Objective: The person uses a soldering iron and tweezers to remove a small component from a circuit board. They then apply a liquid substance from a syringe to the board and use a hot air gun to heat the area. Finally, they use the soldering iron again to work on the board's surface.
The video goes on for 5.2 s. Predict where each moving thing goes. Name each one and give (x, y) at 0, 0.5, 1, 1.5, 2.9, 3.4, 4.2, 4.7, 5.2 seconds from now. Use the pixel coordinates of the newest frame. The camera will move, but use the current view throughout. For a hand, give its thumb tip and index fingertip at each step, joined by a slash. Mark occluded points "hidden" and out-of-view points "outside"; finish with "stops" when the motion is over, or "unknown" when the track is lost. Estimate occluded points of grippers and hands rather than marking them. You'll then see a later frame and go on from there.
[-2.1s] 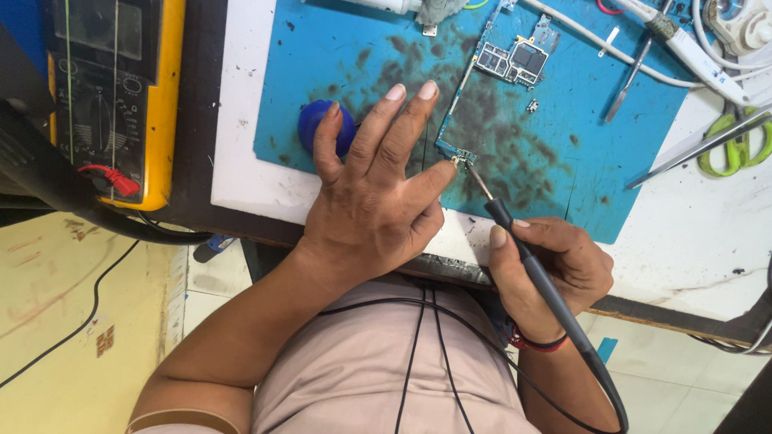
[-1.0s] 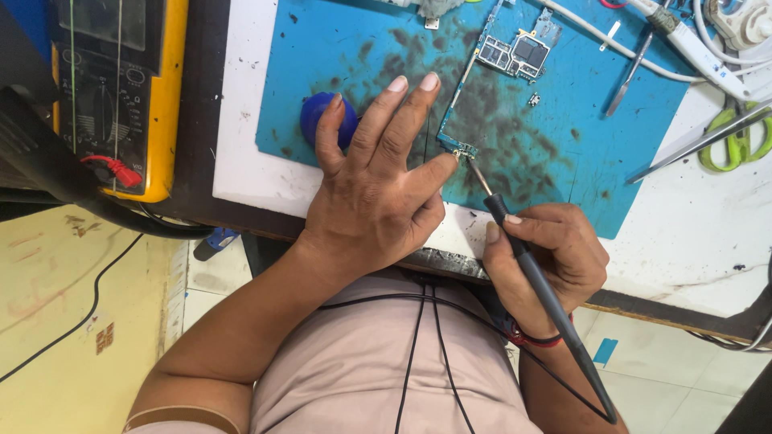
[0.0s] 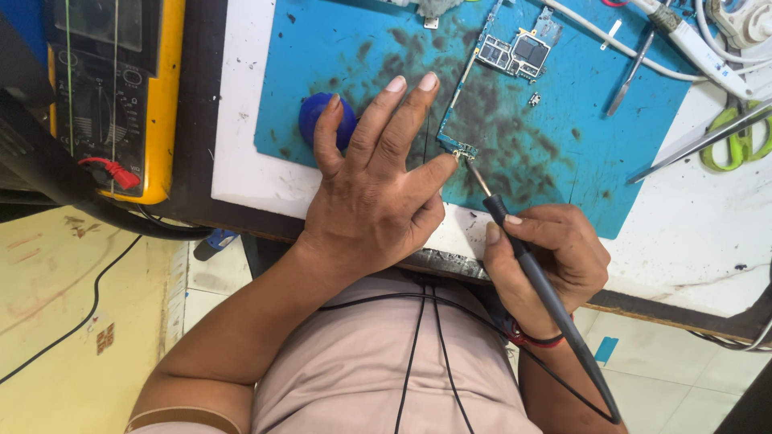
black soldering iron: (522, 253) (522, 252) (522, 253) (521, 252) (541, 253) (551, 256) (530, 258) (521, 253) (519, 253)
small bottle with blue cap and needle spout: (327, 121) (327, 121) (327, 121) (327, 121) (327, 121) (327, 121) (424, 163) (422, 163) (426, 173)
left hand: (432, 190)/(439, 173) (432, 189)/(439, 172) (432, 190)/(439, 173) (433, 190)/(441, 173) (437, 187)/(444, 163) (368, 145)/(333, 76) (430, 178)/(453, 147) (426, 180)/(452, 148) (443, 188)/(451, 140)
right hand: (495, 227)/(514, 224) (495, 227)/(514, 223) (495, 227)/(514, 222) (493, 226)/(513, 222) (516, 224)/(534, 224) (527, 221)/(547, 216) (505, 227)/(528, 221) (492, 223)/(517, 219) (490, 223)/(511, 221)

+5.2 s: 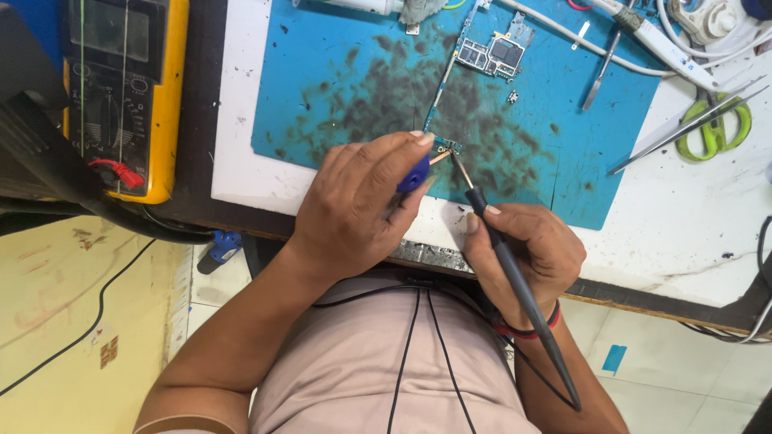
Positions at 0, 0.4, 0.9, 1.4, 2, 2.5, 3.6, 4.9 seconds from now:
left hand: (425, 185)/(426, 137) (430, 190)/(429, 141) (430, 189)/(436, 142) (428, 190)/(435, 140) (429, 185)/(433, 139) (428, 189)/(434, 140) (423, 175)/(423, 132) (429, 179)/(427, 155)

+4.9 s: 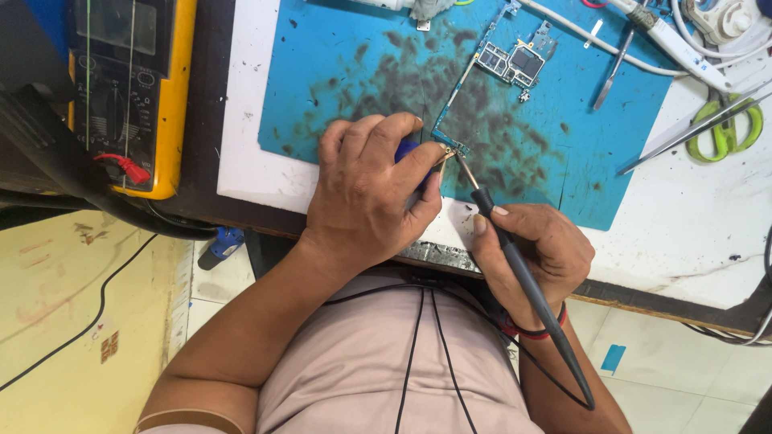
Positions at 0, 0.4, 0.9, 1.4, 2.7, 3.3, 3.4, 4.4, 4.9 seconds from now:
black soldering iron: (508, 246) (508, 248) (507, 250) (514, 253) (523, 247) (518, 254) (517, 254) (510, 249) (510, 250)
small bottle with blue cap and needle spout: (409, 163) (409, 166) (408, 168) (408, 175) (399, 166) (421, 162) (420, 162) (427, 174) (427, 172)
left hand: (438, 177)/(436, 152) (437, 177)/(437, 151) (434, 178)/(437, 152) (430, 182)/(429, 167) (421, 187)/(414, 150) (437, 173)/(448, 150) (438, 172)/(449, 150) (443, 191)/(450, 131) (442, 190)/(449, 131)
right hand: (479, 218)/(497, 215) (479, 219)/(498, 217) (477, 222)/(496, 219) (486, 223)/(507, 218) (499, 220)/(520, 215) (493, 225)/(514, 221) (491, 225)/(513, 221) (484, 220)/(502, 219) (484, 222)/(500, 220)

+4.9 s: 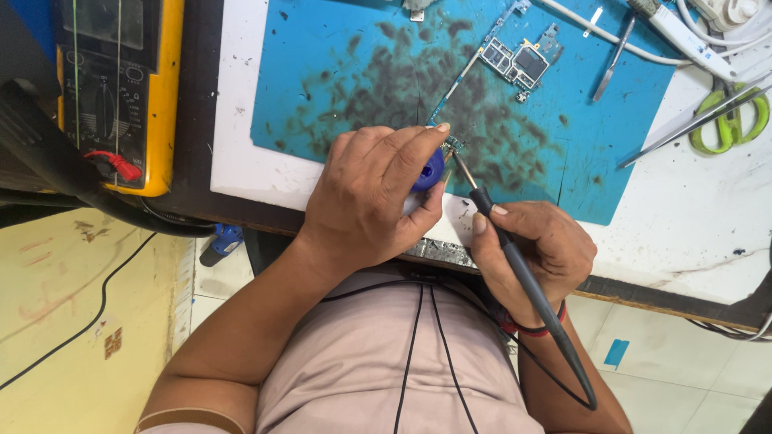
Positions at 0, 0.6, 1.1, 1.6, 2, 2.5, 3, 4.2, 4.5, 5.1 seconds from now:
black soldering iron: (508, 246) (508, 251) (508, 250) (520, 257) (524, 249) (517, 251) (506, 248) (496, 248) (511, 259) (556, 257)
small bottle with blue cap and needle spout: (422, 168) (423, 170) (423, 172) (414, 179) (405, 144) (410, 148) (409, 154) (405, 157) (389, 148) (300, 100)
phone circuit board: (513, 60) (524, 80) (527, 86) stops
left hand: (439, 186)/(444, 125) (440, 187)/(442, 127) (439, 190)/(443, 126) (428, 200)/(434, 133) (428, 163)/(411, 106) (435, 163)/(417, 117) (431, 166)/(418, 128) (427, 170)/(414, 121) (407, 163)/(388, 112) (396, 156)/(435, 110)
right hand: (481, 217)/(497, 215) (480, 222)/(495, 219) (478, 223)/(495, 218) (492, 226)/(512, 222) (497, 220)/(518, 213) (489, 221)/(511, 215) (476, 217)/(496, 212) (463, 222)/(482, 217) (481, 230)/(501, 224) (536, 225)/(554, 221)

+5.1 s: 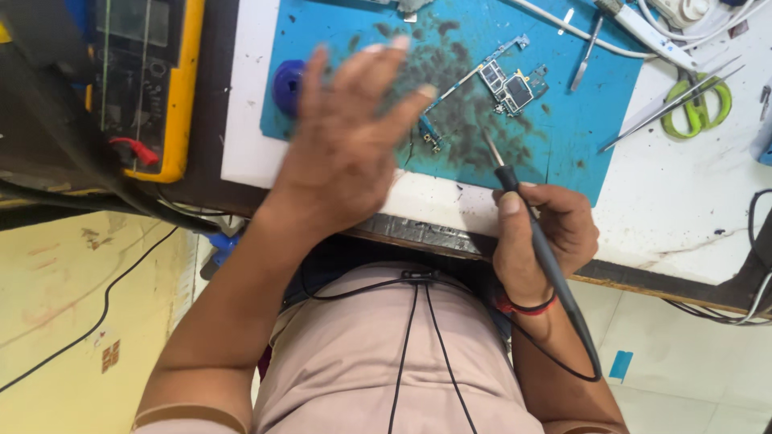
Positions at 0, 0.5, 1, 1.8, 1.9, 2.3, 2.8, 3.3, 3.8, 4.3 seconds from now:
black soldering iron: (533, 227) (581, 246) (559, 228) (530, 228) (528, 231) (562, 234) (595, 238) (558, 179) (517, 147) (552, 159)
phone circuit board: (504, 84) (470, 67) (474, 56) (482, 31) stops
left hand: (382, 139)/(414, 94) (420, 162)/(419, 141) (423, 157)/(429, 137) (432, 145)/(439, 112) (432, 144)/(438, 113) (432, 144)/(438, 112) (432, 144)/(438, 112) (434, 143)/(437, 109) (428, 136)/(434, 107) (426, 135)/(432, 108)
right hand: (513, 198)/(529, 194) (563, 207)/(571, 203) (538, 195)/(555, 190) (521, 213)/(513, 192) (522, 219)/(509, 198) (539, 203)/(551, 192) (569, 196)/(564, 206) (530, 145)/(540, 123) (503, 118)/(497, 103) (524, 141)/(532, 116)

